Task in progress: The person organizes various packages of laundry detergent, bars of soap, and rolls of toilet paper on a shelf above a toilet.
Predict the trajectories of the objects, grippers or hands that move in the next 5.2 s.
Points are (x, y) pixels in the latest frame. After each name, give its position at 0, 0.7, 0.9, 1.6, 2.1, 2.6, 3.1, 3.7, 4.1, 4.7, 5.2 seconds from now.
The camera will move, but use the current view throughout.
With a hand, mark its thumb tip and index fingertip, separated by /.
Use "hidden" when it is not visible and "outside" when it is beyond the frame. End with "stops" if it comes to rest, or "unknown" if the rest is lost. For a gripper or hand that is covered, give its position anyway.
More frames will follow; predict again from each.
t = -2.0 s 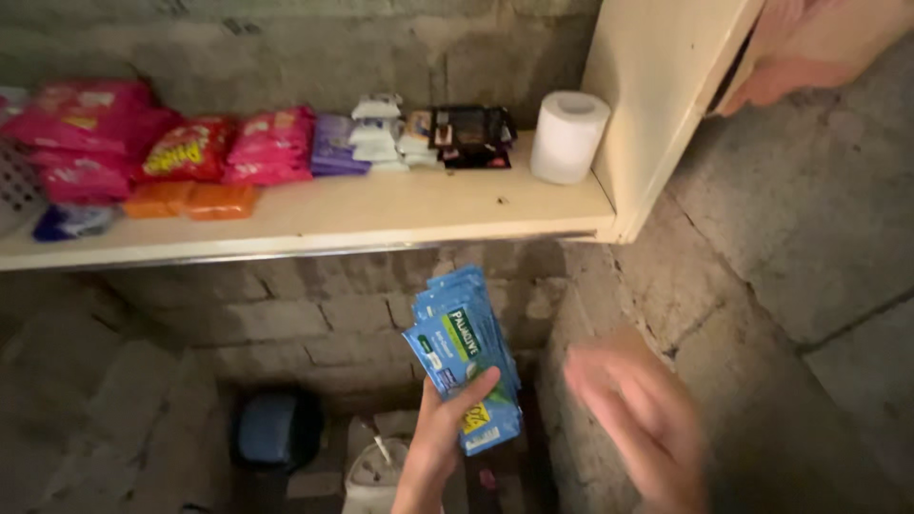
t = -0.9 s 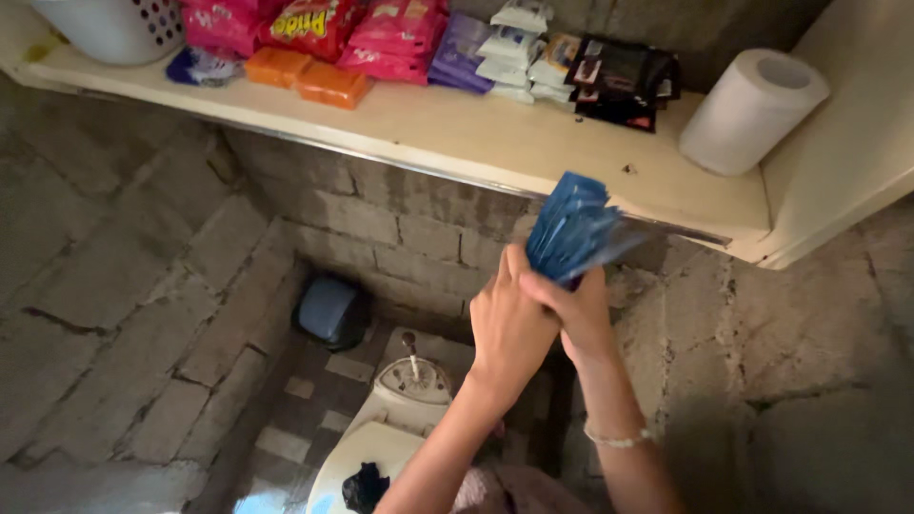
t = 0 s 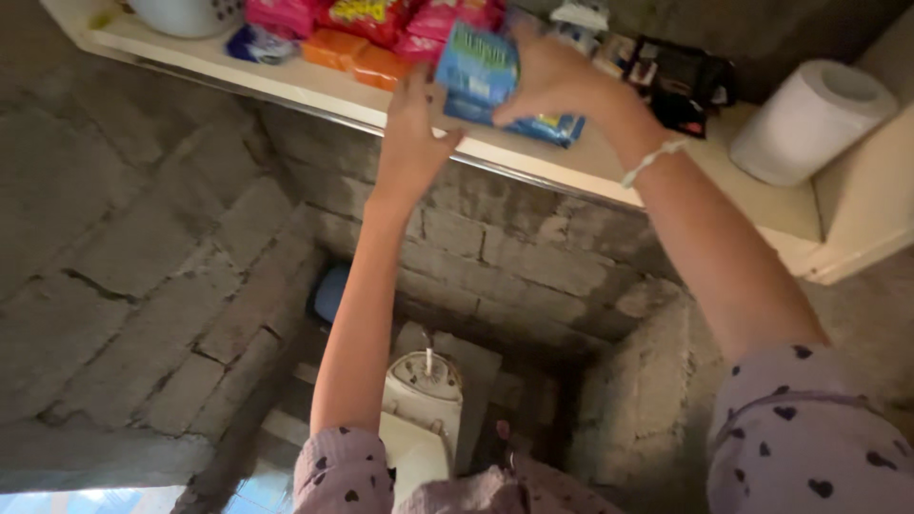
stack of blue Palmolive sachets: (500, 86) (515, 81) (524, 85) (523, 89) (536, 89) (545, 91) (549, 87) (548, 93) stops
bunch of black sachets: (680, 83) (680, 83) (680, 83) (680, 83) (680, 83) (680, 83) (680, 83) (673, 89) (675, 95) (669, 101) (665, 96)
left hand: (464, 130)/(431, 61) (491, 125)/(486, 20) (497, 123)/(496, 46) (482, 110)/(474, 58) (522, 124)/(526, 57) (520, 95)/(522, 66) (520, 113)/(521, 62) (519, 128)/(520, 49) (520, 129)/(517, 61) stops
right hand: (506, 125)/(516, 41) (517, 129)/(526, 41) (529, 135)/(528, 57) (513, 135)/(520, 63) (519, 131)/(546, 65) (579, 109)/(577, 83) (582, 111)/(592, 70) (656, 131)/(680, 63) (653, 125)/(689, 69) (686, 69)/(712, 74) (656, 64)/(679, 70)

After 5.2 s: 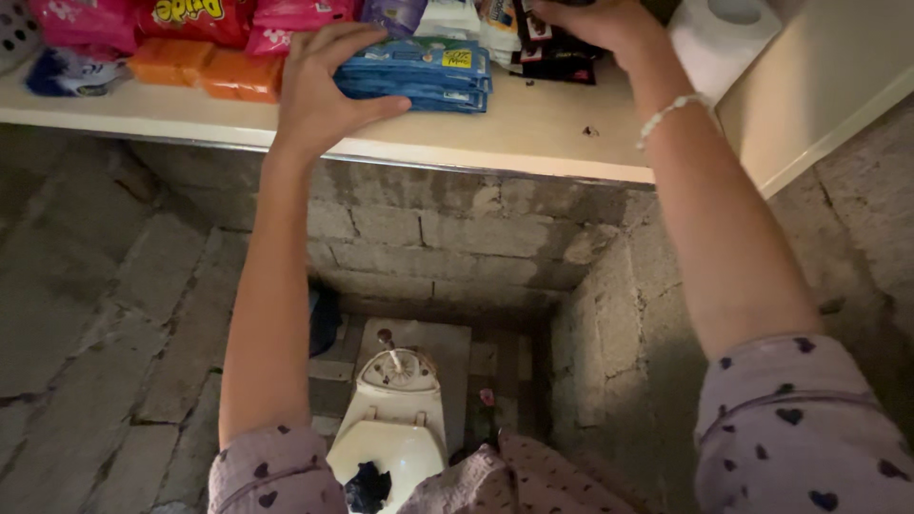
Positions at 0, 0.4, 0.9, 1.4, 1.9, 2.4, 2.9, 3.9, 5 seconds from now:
bunch of black sachets: (558, 43) (558, 43) (556, 31) (563, 37) (564, 18) (580, 16) outside outside outside
left hand: (404, 111)/(380, 35) (402, 111)/(379, 38) (408, 108)/(385, 35) (464, 90)/(442, 22) (534, 61)/(530, 49) (539, 56)/(547, 34) (531, 57)/(534, 44) (573, 33)/outside (575, 10)/outside
right hand: (540, 9)/(567, 10) (540, 14)/(563, 8) (540, 16)/outside (546, 31)/outside (540, 36)/outside (561, 25)/outside unknown

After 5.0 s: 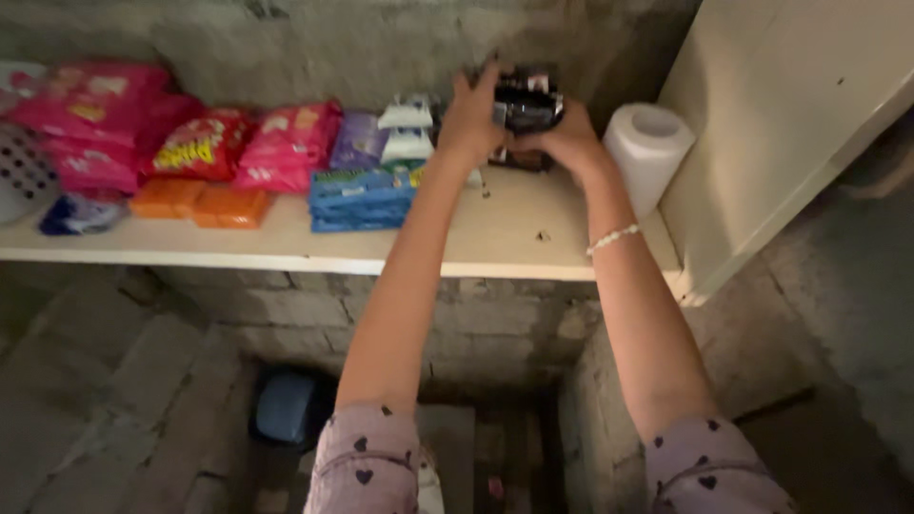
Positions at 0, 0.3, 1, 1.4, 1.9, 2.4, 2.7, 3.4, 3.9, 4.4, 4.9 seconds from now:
stack of blue Palmolive sachets: (368, 200) (368, 200) (368, 200) (368, 200) (368, 200) (368, 200) (368, 200) (369, 207) (437, 228) (519, 199) (513, 197)
bunch of black sachets: (526, 114) (528, 111) (530, 118) (525, 119) (531, 113) (529, 111) (524, 115) (515, 136) stops
left hand: (509, 139)/(499, 58) (507, 126)/(508, 60) (507, 143)/(497, 57) (510, 146)/(505, 81) (506, 156)/(499, 67) (507, 146)/(492, 64) (504, 165)/(469, 76) (327, 218)/(299, 196) (387, 247)/(366, 223) (481, 227)/(463, 185) (486, 226)/(489, 178)
right hand: (513, 149)/(522, 112) (521, 140)/(526, 113) (535, 103)/(569, 49) (530, 107)/(554, 81) (527, 120)/(544, 66) (532, 150)/(565, 60) (525, 128)/(568, 49) (410, 194)/(431, 174) (466, 242)/(487, 204) (555, 211)/(577, 181) (557, 214)/(557, 184)

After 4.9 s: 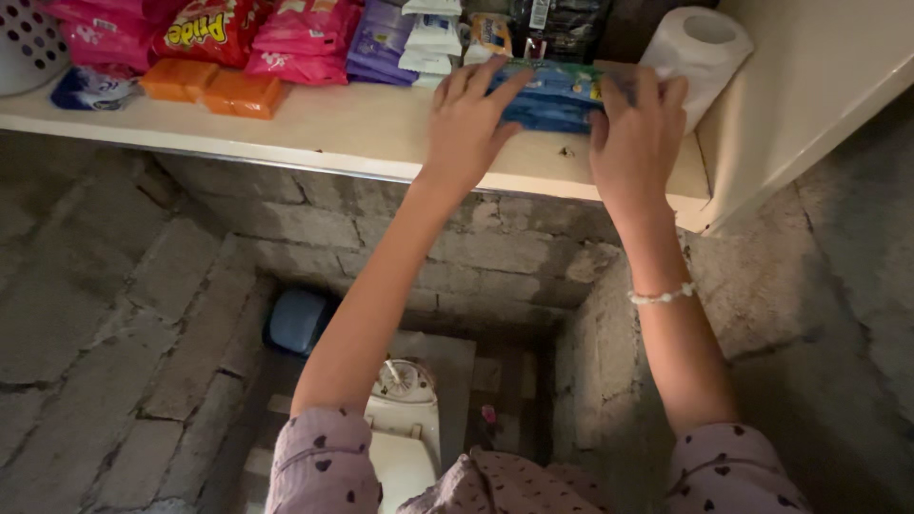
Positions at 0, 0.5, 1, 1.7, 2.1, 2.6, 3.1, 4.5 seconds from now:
stack of blue Palmolive sachets: (551, 96) (558, 87) (566, 91) (567, 90) (561, 93) (564, 91) (570, 82) (566, 83)
left hand: (516, 129)/(528, 70) (502, 110)/(502, 38) (489, 79)/(514, 37) (487, 68)/(503, 51) (491, 104)/(522, 48) (519, 116)/(543, 68) (485, 70)/(506, 41) outside
right hand: (597, 118)/(602, 81) (579, 131)/(590, 73) (534, 125)/(550, 63) (536, 121)/(557, 63) (543, 124)/(566, 75) (546, 134)/(554, 103) (534, 132)/(542, 72) (539, 125)/(531, 77)

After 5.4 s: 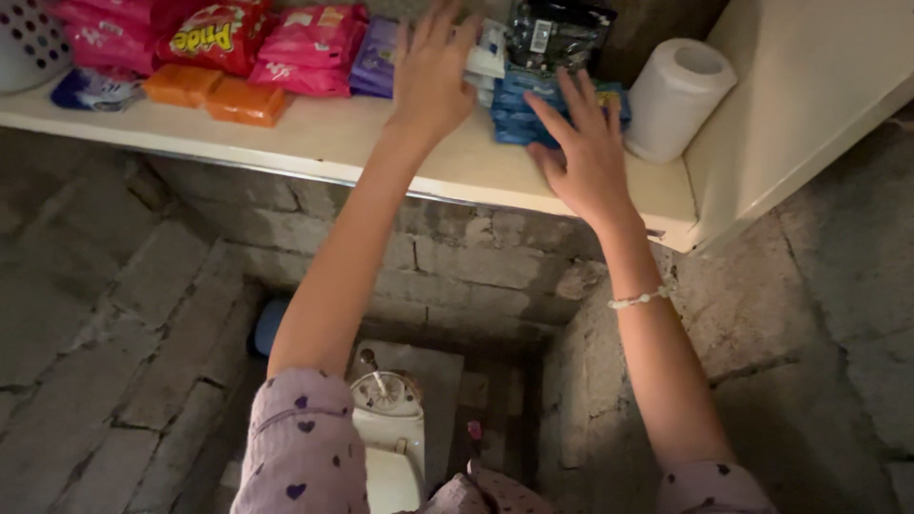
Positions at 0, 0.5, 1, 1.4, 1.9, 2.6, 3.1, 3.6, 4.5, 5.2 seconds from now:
stack of blue Palmolive sachets: (557, 110) (547, 107) (530, 106) stops
small white packet: (487, 47) (465, 49) stops
left hand: (464, 81)/(475, 14) (417, 80)/(421, 41) (438, 157)/(417, 108) (431, 156)/(404, 116) (402, 235)/(369, 183) outside outside outside outside outside
right hand: (527, 148)/(526, 95) (518, 147)/(519, 94) (505, 150)/(525, 69) (500, 153)/(525, 65) (481, 192)/(517, 118) outside/(313, 478) outside outside outside (21, 322)/(61, 279)

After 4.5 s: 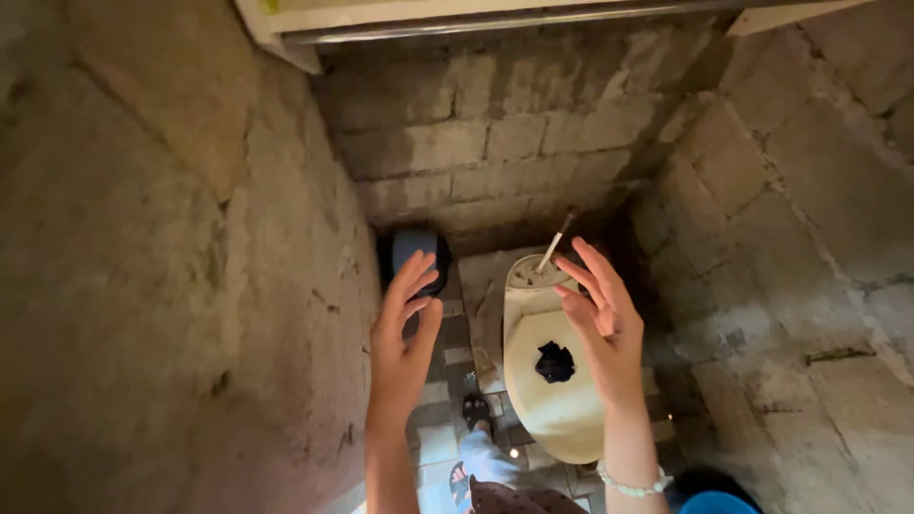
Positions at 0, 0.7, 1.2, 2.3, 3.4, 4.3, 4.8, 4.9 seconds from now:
left hand: (439, 303)/(418, 256) (436, 138)/(428, 101) (423, 20)/outside outside outside unknown
right hand: (569, 301)/(585, 248) (534, 149)/(552, 108) (526, 57)/(530, 16) (557, 41)/(560, 13) outside outside outside outside

